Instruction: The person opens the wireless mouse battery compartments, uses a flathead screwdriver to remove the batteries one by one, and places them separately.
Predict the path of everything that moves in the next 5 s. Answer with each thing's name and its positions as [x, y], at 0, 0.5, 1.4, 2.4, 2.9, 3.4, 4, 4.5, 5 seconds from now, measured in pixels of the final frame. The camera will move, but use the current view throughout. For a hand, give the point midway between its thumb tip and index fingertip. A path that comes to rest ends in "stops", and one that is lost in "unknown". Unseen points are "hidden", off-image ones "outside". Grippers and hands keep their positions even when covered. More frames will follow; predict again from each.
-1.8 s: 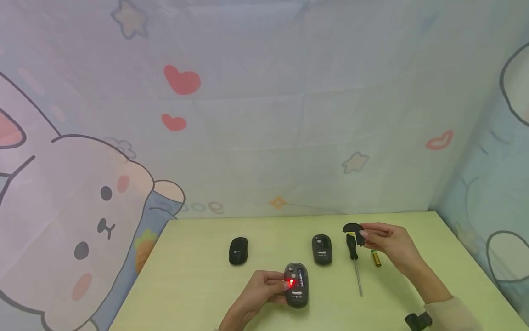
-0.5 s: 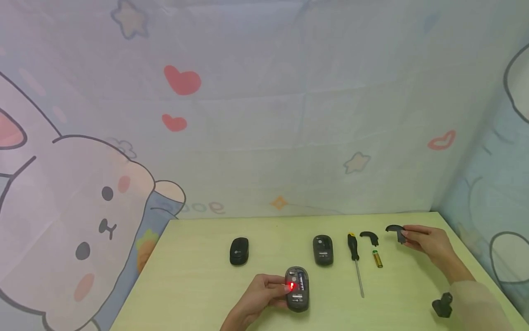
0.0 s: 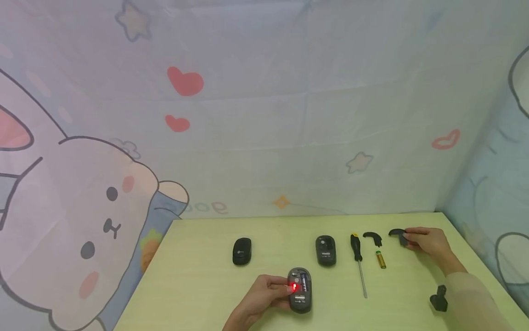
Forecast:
right hand: [395, 229] [395, 229] [399, 227] [367, 230] [352, 234] [345, 237] [347, 241] [347, 242] [346, 246]

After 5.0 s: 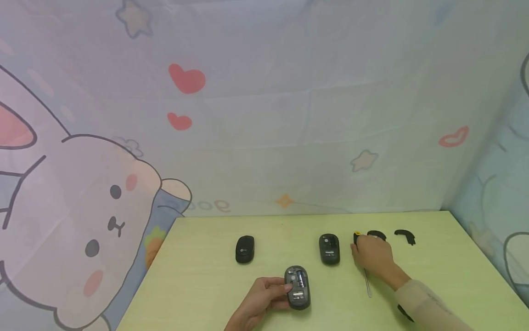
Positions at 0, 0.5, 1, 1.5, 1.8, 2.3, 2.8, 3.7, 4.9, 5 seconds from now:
dark gray wireless mouse: [298, 288] [298, 287] [299, 288] [302, 289] [304, 288] [307, 287] [311, 284] stops
black and yellow flathead screwdriver: [361, 256] [357, 238] [363, 244] [359, 243] [353, 241] [342, 239] [338, 243] [331, 250] [327, 255] [327, 256]
blue and white battery: [302, 280] [303, 280] [304, 281] [307, 281] [309, 281] [312, 279] [317, 277] stops
left hand: [289, 277] [289, 278] [291, 278] [292, 279] [294, 279] [297, 276] [302, 274] stops
right hand: [350, 245] [350, 239] [348, 226] [347, 217] [343, 217] [335, 223] [329, 233] [323, 241] [319, 244] [318, 246]

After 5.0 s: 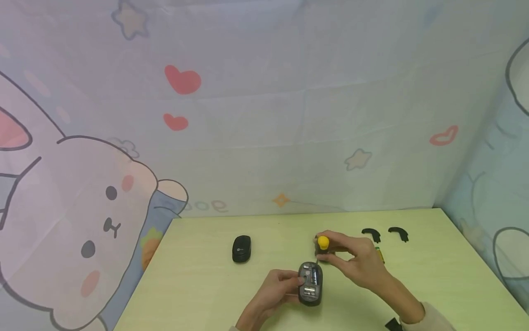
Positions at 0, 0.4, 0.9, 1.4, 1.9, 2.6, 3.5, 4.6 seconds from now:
dark gray wireless mouse: [310, 284] [310, 286] [310, 287] [310, 288] [314, 295] [316, 300] [314, 293] [301, 295]
black and yellow flathead screwdriver: [321, 252] [319, 254] [322, 249] [322, 247] [329, 243] [333, 244] [338, 241] [356, 249]
blue and white battery: [316, 278] [316, 279] [316, 281] [315, 282] [321, 291] [324, 297] [321, 290] [307, 291]
left hand: [302, 272] [301, 274] [300, 274] [300, 274] [306, 279] [308, 283] [306, 278] [292, 279]
right hand: [313, 243] [311, 246] [315, 240] [315, 238] [323, 224] [327, 221] [331, 219] [349, 224]

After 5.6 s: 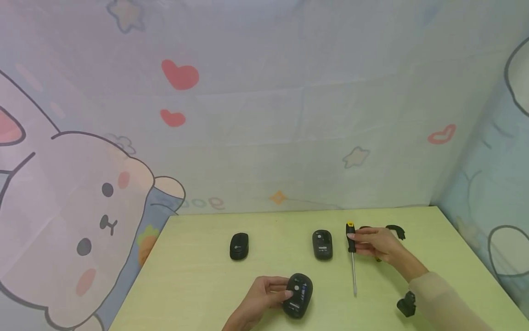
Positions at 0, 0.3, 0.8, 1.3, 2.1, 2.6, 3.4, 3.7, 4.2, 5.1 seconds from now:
dark gray wireless mouse: [298, 295] [298, 295] [297, 296] [297, 296] [296, 296] [297, 295] [300, 286] [301, 282] stops
blue and white battery: [303, 292] [303, 293] [303, 293] [303, 293] [302, 292] [303, 291] [306, 281] [307, 275] stops
left hand: [290, 280] [289, 280] [289, 281] [289, 281] [288, 280] [288, 279] [292, 271] [293, 267] [296, 267] [297, 270]
right hand: [345, 229] [344, 230] [342, 233] [341, 235] [338, 237] [339, 237] [339, 228] [332, 232] [317, 250] [302, 269]

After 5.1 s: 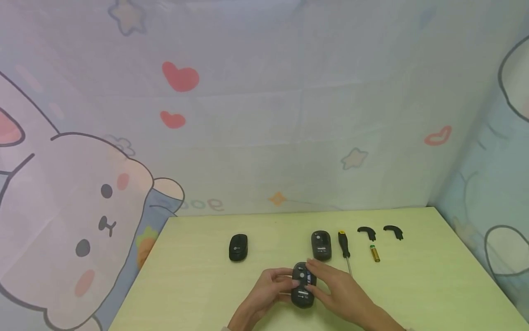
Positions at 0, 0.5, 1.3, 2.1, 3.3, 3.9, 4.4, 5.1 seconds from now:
blue and white battery: [309, 278] [307, 276] [305, 273] [308, 274] [311, 274] [320, 262] [333, 259] [353, 255]
right hand: [302, 269] [301, 268] [297, 267] [299, 268] [306, 263] [314, 252] [327, 247] [346, 245]

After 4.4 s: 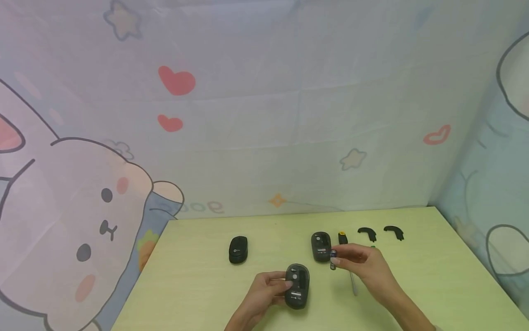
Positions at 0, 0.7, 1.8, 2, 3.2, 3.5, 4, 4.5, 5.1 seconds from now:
blue and white battery: [333, 260] [353, 256] [397, 254] [399, 255] stops
right hand: [326, 248] [346, 247] [388, 244] stops

